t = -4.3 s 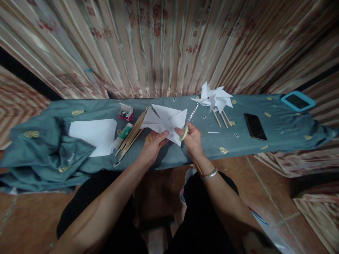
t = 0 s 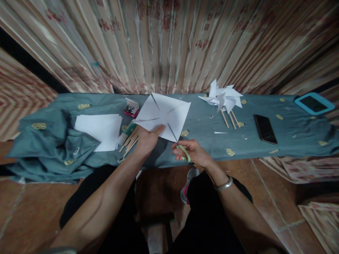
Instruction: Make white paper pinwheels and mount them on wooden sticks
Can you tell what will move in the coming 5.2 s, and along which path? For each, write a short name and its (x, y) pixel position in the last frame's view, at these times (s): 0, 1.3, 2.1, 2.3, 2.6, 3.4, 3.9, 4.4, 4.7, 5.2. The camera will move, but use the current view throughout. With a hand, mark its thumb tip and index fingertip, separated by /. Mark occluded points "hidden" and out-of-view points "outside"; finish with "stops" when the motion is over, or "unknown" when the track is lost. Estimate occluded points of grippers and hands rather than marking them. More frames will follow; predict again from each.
white paper square with diagonal slits: (164, 116) (165, 118) (165, 119) (163, 118) (174, 126) (179, 136) stops
green-handled scissors: (178, 143) (179, 143) (179, 144) (186, 146) (211, 140) (210, 130) (214, 132) stops
green and white glue stick: (129, 130) (129, 130) (129, 130) (129, 130) (129, 130) (129, 130) (129, 130) (129, 130) (129, 130) (169, 142)
white glue stick cap: (122, 139) (122, 139) (122, 139) (122, 139) (122, 139) (122, 139) (122, 139) (122, 139) (134, 142) (159, 149)
left hand: (165, 126)/(156, 113) (167, 128)/(161, 117) (167, 128)/(161, 117) (167, 126)/(160, 115) (177, 134)/(172, 126) (154, 139)/(157, 137) (175, 150)/(178, 147) (154, 135)/(155, 131) (126, 136)/(122, 134) (166, 150)/(166, 145)
right hand: (171, 151)/(172, 152) (171, 153)/(174, 152) (172, 155)/(175, 153) (181, 159)/(186, 156) (206, 145)/(212, 139) (208, 136)/(214, 134) (215, 137)/(218, 135) (196, 136)/(195, 133) (189, 138)/(187, 133) (168, 144)/(165, 142)

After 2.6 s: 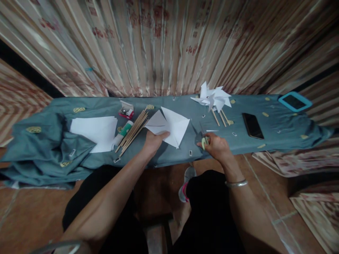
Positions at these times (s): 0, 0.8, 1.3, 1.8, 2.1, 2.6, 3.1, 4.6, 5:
white paper square with diagonal slits: (168, 126) (173, 135) stops
green-handled scissors: (203, 138) (202, 129) (206, 130) stops
green and white glue stick: (126, 130) (126, 130) (126, 130) (126, 130) (125, 131) (161, 139) (189, 121) (192, 115) (211, 111)
white glue stick cap: (118, 140) (118, 140) (118, 140) (118, 140) (129, 142) (153, 147) hidden (149, 131) (149, 131)
left hand: (170, 133)/(165, 126) (149, 139)/(151, 136) (169, 148)/(172, 146) (148, 135)/(149, 131) (122, 137)/(118, 136) (160, 147)/(159, 144) (152, 132)/(154, 128) (184, 137)/(183, 136) (184, 140)/(180, 144)
right hand: (199, 143)/(204, 137) (200, 134)/(206, 132) (207, 135)/(210, 133) (189, 135)/(188, 132) (182, 137)/(181, 133) (161, 141)/(158, 140) (191, 116)/(188, 121) (183, 116)/(186, 121) (204, 111)/(202, 116)

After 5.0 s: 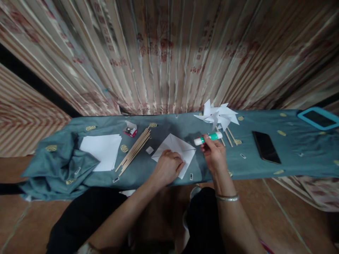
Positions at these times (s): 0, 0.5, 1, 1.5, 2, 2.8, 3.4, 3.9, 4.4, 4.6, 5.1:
green and white glue stick: (210, 138) (197, 146) (194, 147) (188, 144) (184, 146) (181, 146) (177, 150) (178, 152) (181, 151) stops
right hand: (204, 135)/(203, 139) (193, 144)/(192, 147) (189, 146)/(188, 148) (182, 145)/(184, 148) (178, 149)/(181, 151) (174, 149)/(178, 151) (172, 154)/(174, 152) (174, 156)/(174, 153) (177, 155)/(177, 153) (177, 154)/(178, 152) (176, 151)/(177, 149)

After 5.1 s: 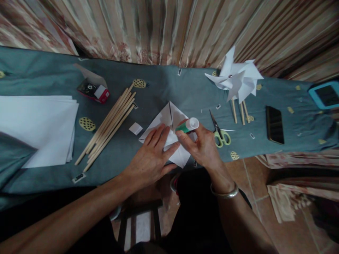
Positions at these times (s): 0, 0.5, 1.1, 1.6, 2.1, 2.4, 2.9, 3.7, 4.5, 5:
green and white glue stick: (185, 127) (182, 128) (203, 126) (225, 125) (228, 132) (211, 135) (186, 142) (173, 143) (151, 147) (97, 120)
white glue stick cap: (136, 128) (136, 128) (136, 128) (136, 128) (135, 128) (135, 127) (147, 142) (141, 144) (130, 152) (103, 144)
left hand: (174, 166)/(180, 143) (174, 166)/(179, 143) (174, 166)/(178, 144) (171, 164)/(181, 141) (139, 128)/(139, 121) (137, 131)/(137, 119) (151, 151)/(151, 135) (146, 153)/(148, 138) (141, 157)/(142, 146) (87, 133)/(84, 127)
right hand: (178, 132)/(179, 128) (174, 134)/(176, 131) (191, 130)/(192, 128) (223, 124)/(222, 121) (228, 128)/(225, 131) (226, 126)/(211, 131) (196, 144)/(190, 138) (182, 150)/(176, 140) (146, 155)/(149, 144) (181, 134)/(177, 125)

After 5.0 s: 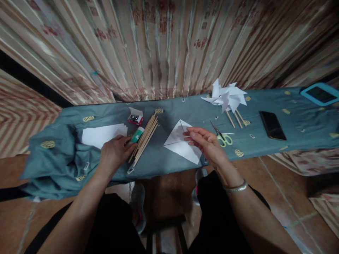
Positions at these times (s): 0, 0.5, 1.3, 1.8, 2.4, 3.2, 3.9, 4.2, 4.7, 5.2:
white glue stick cap: (145, 147) (130, 145) stops
left hand: (133, 143)/(130, 141) (181, 161)/(184, 155) (184, 154)/(184, 154) (182, 155)/(187, 150) (183, 151)/(185, 150) (184, 152)/(186, 149) (184, 152)/(186, 149) (184, 151)/(185, 149) (179, 151)/(183, 150) (181, 151)/(184, 146)
right hand: (189, 133)/(187, 130) (202, 144)/(198, 142) (195, 153)/(191, 152) (190, 147)/(190, 148) (189, 146)/(190, 148) (189, 145)/(188, 144) (192, 146)/(183, 141) (188, 148)/(182, 143) (201, 133)/(199, 127) (201, 142)/(197, 136)

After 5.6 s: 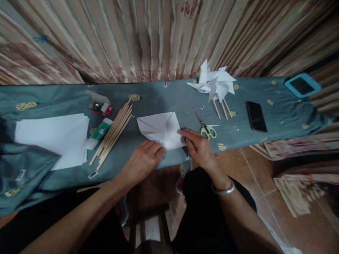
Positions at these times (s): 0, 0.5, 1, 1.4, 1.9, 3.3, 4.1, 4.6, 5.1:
left hand: (162, 151)/(162, 153) (154, 157)/(158, 156) (157, 159)/(162, 151) (160, 158)/(164, 152) (160, 157)/(163, 153) (159, 158)/(163, 153) (158, 156)/(163, 149) (139, 139)/(147, 137) (159, 157)/(159, 153)
right hand: (187, 139)/(178, 133) (173, 147)/(172, 147) (170, 141)/(170, 142) (164, 139)/(162, 139) (164, 139)/(162, 139) (167, 148)/(157, 139) (179, 127)/(175, 120) (179, 142)/(177, 139) (179, 143)/(171, 140)

